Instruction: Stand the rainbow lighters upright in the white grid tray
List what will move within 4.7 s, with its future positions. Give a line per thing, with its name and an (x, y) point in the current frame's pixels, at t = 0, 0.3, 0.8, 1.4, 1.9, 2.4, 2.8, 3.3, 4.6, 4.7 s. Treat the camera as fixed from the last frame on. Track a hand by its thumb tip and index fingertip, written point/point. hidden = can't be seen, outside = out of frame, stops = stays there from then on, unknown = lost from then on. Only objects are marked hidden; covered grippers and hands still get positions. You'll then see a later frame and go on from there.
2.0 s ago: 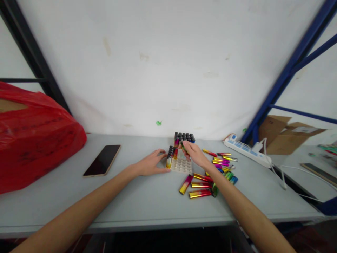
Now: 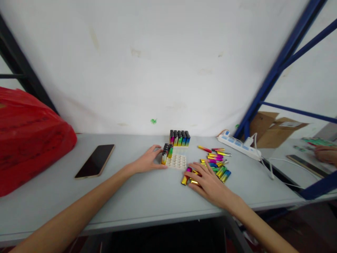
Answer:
red and gold lighter: (204, 149) (204, 149) (204, 149) (210, 148) (214, 147) (194, 134) (186, 142) (186, 146) (173, 154) (173, 154)
magenta and gold lighter: (186, 176) (192, 163) (192, 152) stops
bunch of rainbow lighters: (213, 169) (219, 164) (213, 164) (209, 163) (212, 162) stops
right hand: (191, 184)/(184, 175) (194, 166)/(192, 161) (217, 164)/(213, 152) (205, 149)/(203, 142) (215, 149)/(215, 149) (191, 130)/(190, 130) (179, 139)/(184, 148) (180, 143)/(184, 151) (170, 154)/(175, 156) (170, 155)/(177, 158)

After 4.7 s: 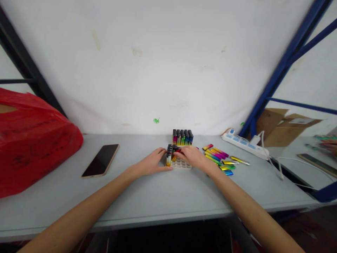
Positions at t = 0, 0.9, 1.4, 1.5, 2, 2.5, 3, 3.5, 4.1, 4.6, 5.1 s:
magenta and gold lighter: hidden (224, 151) (203, 138) (199, 140) (192, 143) (192, 141) (178, 155) (176, 155) stops
green and gold lighter: hidden hidden hidden hidden hidden hidden hidden hidden hidden (207, 154) (196, 144)
right hand: (173, 154)/(180, 158) (221, 153)/(219, 152) (201, 138)/(199, 135) (196, 138)/(197, 141) (184, 139)/(190, 149) (186, 139)/(189, 146) (175, 152)/(180, 157) (172, 158)/(176, 157) (206, 150)/(208, 151) (205, 156)/(208, 158) (192, 143)/(191, 145)

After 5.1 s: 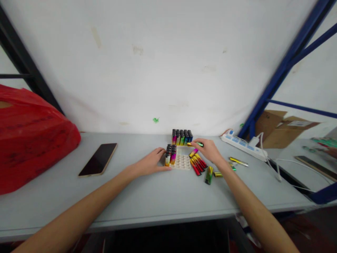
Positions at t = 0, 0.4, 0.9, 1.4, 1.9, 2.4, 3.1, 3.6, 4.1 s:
green and gold lighter: (195, 144) (194, 145) (190, 148) (190, 149) (183, 159) (177, 159) (172, 160) (169, 161) (169, 161)
magenta and gold lighter: (193, 153) (193, 153) (193, 153) (193, 153) (193, 153) (193, 153) (193, 153) (196, 146) (194, 142)
right hand: (191, 143)/(191, 145) (191, 138)/(190, 146) (184, 146)/(189, 154) (185, 147)/(189, 153) (177, 152)/(182, 159) (171, 162)/(178, 164) (195, 146)/(197, 146) (196, 148)/(195, 146) (189, 139)/(191, 147)

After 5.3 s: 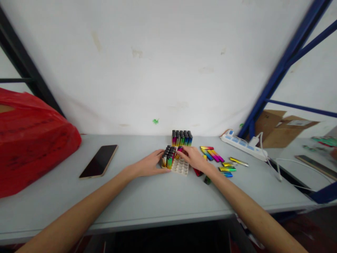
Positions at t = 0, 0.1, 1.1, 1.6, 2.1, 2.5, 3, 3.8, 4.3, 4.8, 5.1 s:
red and gold lighter: (197, 171) (197, 171) (194, 160) (193, 148) (185, 146) (185, 146) (188, 149) (191, 148) (183, 154) (178, 155) (177, 155)
right hand: (177, 152)/(181, 157) (176, 155)/(180, 158) (190, 166)/(192, 159) (192, 146)/(191, 142) (189, 146)/(186, 142) (187, 146)/(185, 146) (185, 146)/(184, 146) (186, 145)/(191, 153) (179, 151)/(184, 157) (175, 157)/(181, 159) (181, 154)/(182, 157)

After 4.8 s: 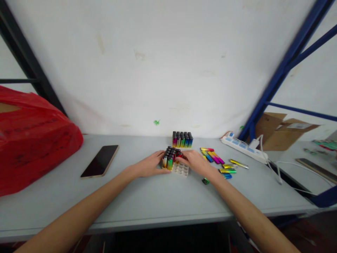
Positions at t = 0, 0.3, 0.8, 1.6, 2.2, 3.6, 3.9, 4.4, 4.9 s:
silver and gold lighter: (239, 164) (239, 164) (239, 164) (221, 155) (214, 151) (190, 145) (190, 147) (188, 150) (184, 158)
bunch of rainbow lighters: (216, 164) (216, 164) (216, 164) (210, 165) (205, 168) stops
right hand: (176, 158)/(181, 160) (182, 155)/(182, 159) (213, 138)/(209, 140) (209, 161)/(210, 151) (210, 151)/(207, 150) (186, 142)/(194, 152) (187, 143)/(192, 151) (184, 148)/(191, 156) (180, 152)/(185, 157)

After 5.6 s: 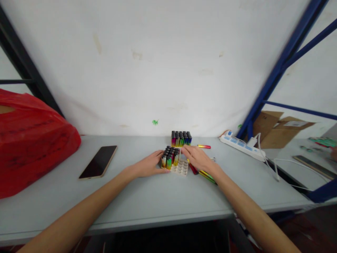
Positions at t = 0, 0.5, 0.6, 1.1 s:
red and gold lighter: (204, 147) (204, 147) (203, 145) (198, 139)
right hand: (181, 151)/(183, 155) (205, 145)/(202, 142) (205, 148)/(204, 147) (199, 138)/(198, 138)

